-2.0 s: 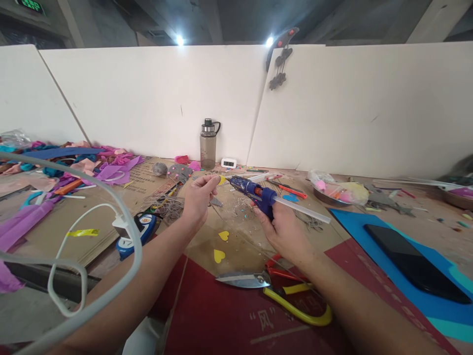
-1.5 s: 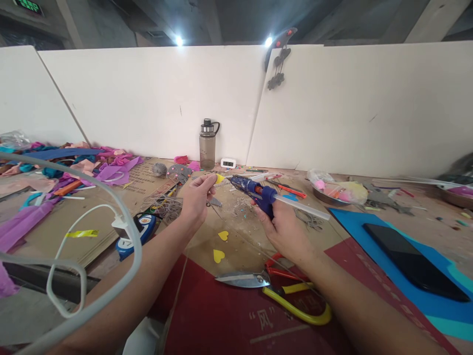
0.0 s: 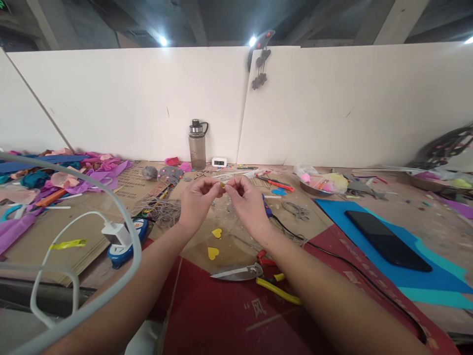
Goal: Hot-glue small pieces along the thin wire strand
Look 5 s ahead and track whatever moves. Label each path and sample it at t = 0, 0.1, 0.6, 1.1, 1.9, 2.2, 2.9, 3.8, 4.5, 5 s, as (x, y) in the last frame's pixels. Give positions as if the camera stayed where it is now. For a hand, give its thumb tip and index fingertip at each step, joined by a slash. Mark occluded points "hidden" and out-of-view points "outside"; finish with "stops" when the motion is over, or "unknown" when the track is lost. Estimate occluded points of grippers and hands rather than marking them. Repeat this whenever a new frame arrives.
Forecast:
left hand: (222, 184)/(221, 184) (224, 184)/(222, 183) (226, 188)/(225, 187) (221, 183)/(220, 185) (220, 182)/(220, 186) (221, 183)/(221, 185) (223, 182)/(225, 186) (227, 184)/(229, 189) (227, 188)/(227, 191) (223, 188)/(222, 191)
right hand: (227, 186)/(228, 188) (229, 185)/(229, 188) (231, 184)/(230, 187) (230, 189)/(229, 194) (232, 187)/(232, 193) (232, 186)/(232, 191) (236, 186)/(237, 190) (235, 190)/(235, 194) (234, 191)/(235, 196) (230, 192)/(229, 191)

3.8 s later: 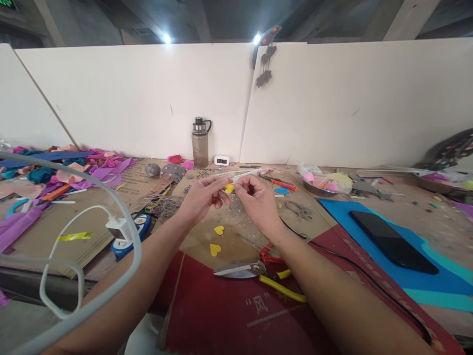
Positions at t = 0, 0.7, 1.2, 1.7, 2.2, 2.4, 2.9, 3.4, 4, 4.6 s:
blue hot glue gun: hidden hidden hidden hidden hidden hidden (250, 197) (253, 196) (250, 166) (253, 166)
thin wire strand with small yellow piece: (230, 188) (229, 190) (228, 187) (229, 189) (230, 190) (225, 187) (218, 181) (216, 177) (230, 189) (231, 187)
left hand: (230, 181)/(232, 186) (230, 184)/(230, 188) (226, 185)/(225, 188) (229, 186)/(227, 189) (230, 189)/(230, 191) (228, 183)/(225, 186) (215, 173)/(214, 175) (215, 172)/(214, 173) (232, 188)/(230, 189) (231, 184)/(226, 185)
right hand: (238, 187)/(238, 191) (237, 188)/(238, 193) (233, 189)/(232, 188) (236, 188)/(234, 191) (236, 190)/(234, 191) (233, 190)/(231, 185) (254, 183)/(252, 191) (258, 204)/(260, 205) (236, 185)/(240, 181) (240, 184)/(246, 183)

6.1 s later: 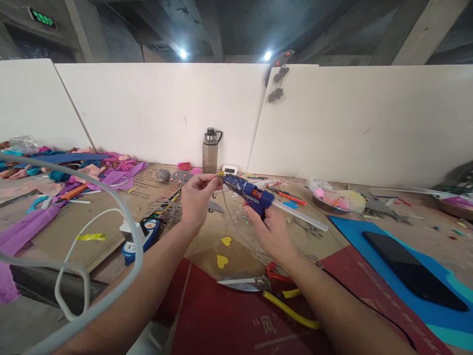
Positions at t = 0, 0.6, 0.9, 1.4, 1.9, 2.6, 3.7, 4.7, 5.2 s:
blue hot glue gun: (250, 192) (250, 192) (253, 190) (254, 188) (257, 188) (254, 188) (248, 195) (242, 200) (262, 183)
right hand: (246, 207)/(244, 205) (248, 207)/(246, 207) (250, 205)/(249, 208) (252, 203)/(251, 203) (254, 204)/(253, 198) (252, 204)/(251, 199) (248, 209)/(246, 195) (253, 216)/(245, 195) (259, 195)/(256, 195)

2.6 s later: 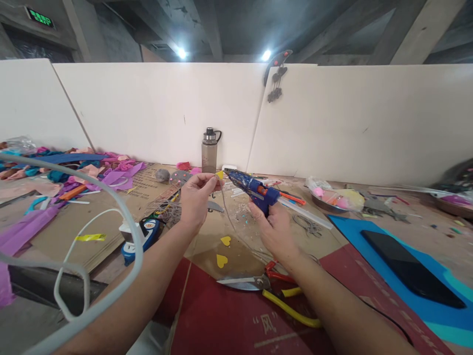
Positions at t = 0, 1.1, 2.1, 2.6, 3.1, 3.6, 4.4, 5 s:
blue hot glue gun: (253, 187) (248, 195) (241, 200) (261, 182) (264, 194) hidden hidden hidden
thin wire strand with small yellow piece: (220, 176) (220, 177) (220, 177) (218, 176) (223, 180) (230, 192) (244, 197) (244, 197)
left hand: (217, 177)/(216, 179) (217, 179)/(218, 178) (217, 180)/(218, 178) (216, 177)/(214, 179) (221, 181)/(218, 182) (230, 192)/(231, 193) (242, 194)/(239, 191) (242, 193)/(239, 194)
right hand: (252, 203)/(250, 199) (247, 208)/(245, 194) (253, 216)/(244, 194) (258, 195)/(256, 195) (262, 194)/(261, 203) (248, 199)/(250, 195) (253, 195)/(251, 201) (253, 196)/(251, 200)

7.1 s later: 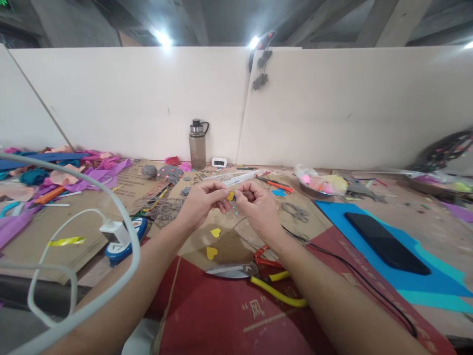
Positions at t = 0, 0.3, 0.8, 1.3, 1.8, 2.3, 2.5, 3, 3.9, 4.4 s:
left hand: (232, 191)/(229, 195) (230, 188)/(233, 188) (229, 197)/(228, 198) (228, 197)/(228, 198) (224, 197)/(227, 198) (233, 197)/(231, 196) (234, 198)/(231, 193) (226, 194)/(226, 195) stops

